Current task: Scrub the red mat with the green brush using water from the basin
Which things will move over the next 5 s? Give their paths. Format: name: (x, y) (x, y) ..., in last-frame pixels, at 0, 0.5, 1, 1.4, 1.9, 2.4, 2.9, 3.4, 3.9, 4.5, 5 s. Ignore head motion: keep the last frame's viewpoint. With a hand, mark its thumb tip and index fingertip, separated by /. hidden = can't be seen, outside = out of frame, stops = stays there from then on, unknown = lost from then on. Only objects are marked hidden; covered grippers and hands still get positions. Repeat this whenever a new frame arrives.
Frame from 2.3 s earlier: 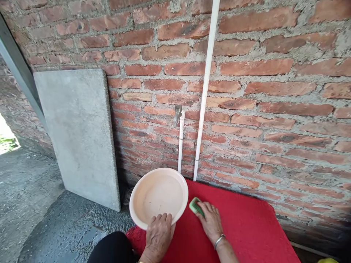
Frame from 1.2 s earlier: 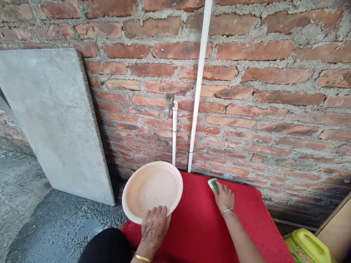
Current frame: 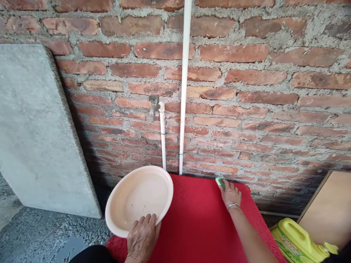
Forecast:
green scrub brush: (221, 183) (261, 208) (235, 211) (252, 213) (272, 222) (232, 221) (261, 232) (253, 226) (227, 234) (218, 237) (235, 230)
left hand: (154, 218)/(153, 224) (154, 217)/(153, 221) (153, 216)/(150, 219) (152, 216)/(150, 217) (154, 216)/(150, 219) (154, 216)/(151, 218) (156, 217)/(154, 219) stops
right hand: (221, 185)/(223, 181) (261, 210)/(262, 207) (236, 216)/(237, 204) (253, 216)/(256, 209) (266, 217)/(272, 216) (235, 227)/(234, 214) (261, 233)/(267, 224) (252, 230)/(256, 218) (228, 241)/(228, 226) (219, 242)/(219, 225) (232, 232)/(235, 218)

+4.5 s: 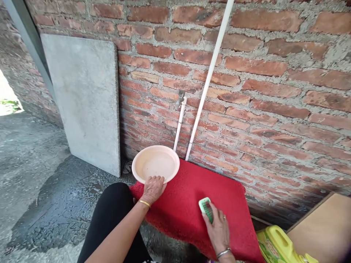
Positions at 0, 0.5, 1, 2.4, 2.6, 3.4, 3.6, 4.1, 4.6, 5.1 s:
green scrub brush: (206, 210) (221, 211) (178, 194) (190, 183) (196, 185) (206, 192) (178, 190) (200, 194) (198, 195) (198, 197)
right hand: (206, 212)/(209, 203) (218, 210)/(224, 204) (179, 196)/(182, 188) (188, 184)/(193, 179) (194, 184)/(200, 180) (204, 192)/(210, 189) (181, 194)/(182, 186) (199, 195)/(203, 190) (197, 198)/(201, 192) (199, 200)/(202, 194)

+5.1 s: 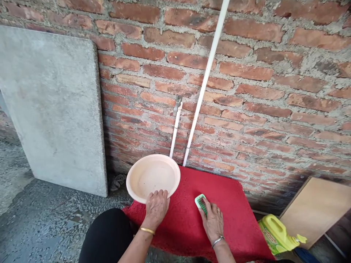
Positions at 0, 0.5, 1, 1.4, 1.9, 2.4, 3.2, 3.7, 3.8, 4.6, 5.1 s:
green scrub brush: (202, 204) (226, 215) (227, 222) (212, 231) (208, 230) (221, 227) (235, 225) (242, 225) (233, 221) (187, 202) (180, 196)
right hand: (204, 208)/(205, 199) (225, 216)/(228, 209) (228, 225)/(230, 217) (213, 237)/(214, 224) (208, 236)/(210, 223) (220, 229)/(222, 219) (234, 226)/(239, 219) (240, 224)/(245, 219) (232, 222)/(236, 216) (188, 206)/(189, 196) (180, 198)/(181, 189)

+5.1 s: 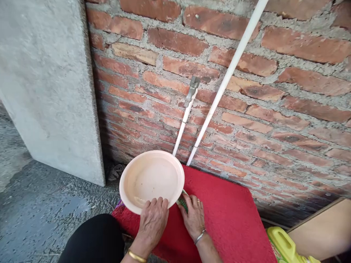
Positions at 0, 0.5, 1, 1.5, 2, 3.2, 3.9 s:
green scrub brush: (182, 201) (247, 209) (213, 198) (197, 175) (237, 188) (259, 209) (261, 218)
right hand: (182, 203)/(183, 193) (244, 209)/(250, 206) (214, 200)/(215, 193) (198, 178)/(199, 172) (235, 187)/(240, 185) (257, 208)/(264, 207) (260, 218)/(265, 214)

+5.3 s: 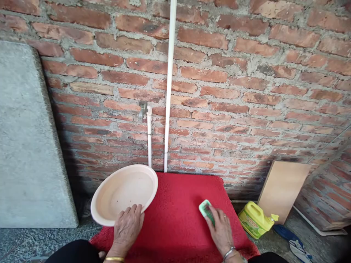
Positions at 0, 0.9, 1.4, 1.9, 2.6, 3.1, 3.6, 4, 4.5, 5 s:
green scrub brush: (207, 212) (229, 214) (234, 219) (157, 231) (175, 226) (177, 232) (160, 211) (179, 211) (172, 198) (165, 190)
left hand: (138, 211)/(140, 209) (139, 210)/(138, 211) (141, 210)/(140, 211) (142, 212)/(142, 212) (168, 233)/(168, 215) (175, 251)/(176, 218) (159, 219)/(159, 205) (177, 217)/(177, 202) (173, 204)/(171, 193) (168, 193)/(164, 185)
right hand: (208, 217)/(208, 207) (229, 217)/(232, 210) (232, 220)/(237, 214) (160, 236)/(159, 221) (179, 230)/(174, 217) (193, 214)/(192, 207) (228, 202)/(230, 204) (227, 203)/(228, 205) stops

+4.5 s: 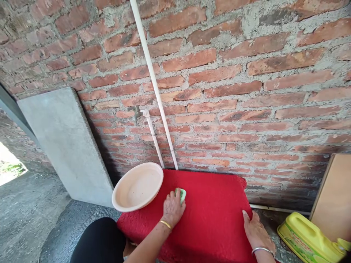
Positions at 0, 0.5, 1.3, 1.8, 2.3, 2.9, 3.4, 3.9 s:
green scrub brush: (180, 196) (174, 187) (175, 186) (210, 200) (190, 184) (178, 180) (181, 176) (199, 174)
left hand: (181, 202)/(179, 191) (176, 190)/(173, 182) (177, 189)/(175, 182) (212, 207)/(208, 193) (193, 191)/(190, 181) (181, 183)/(178, 176) (183, 180)/(180, 175) (203, 178)/(198, 171)

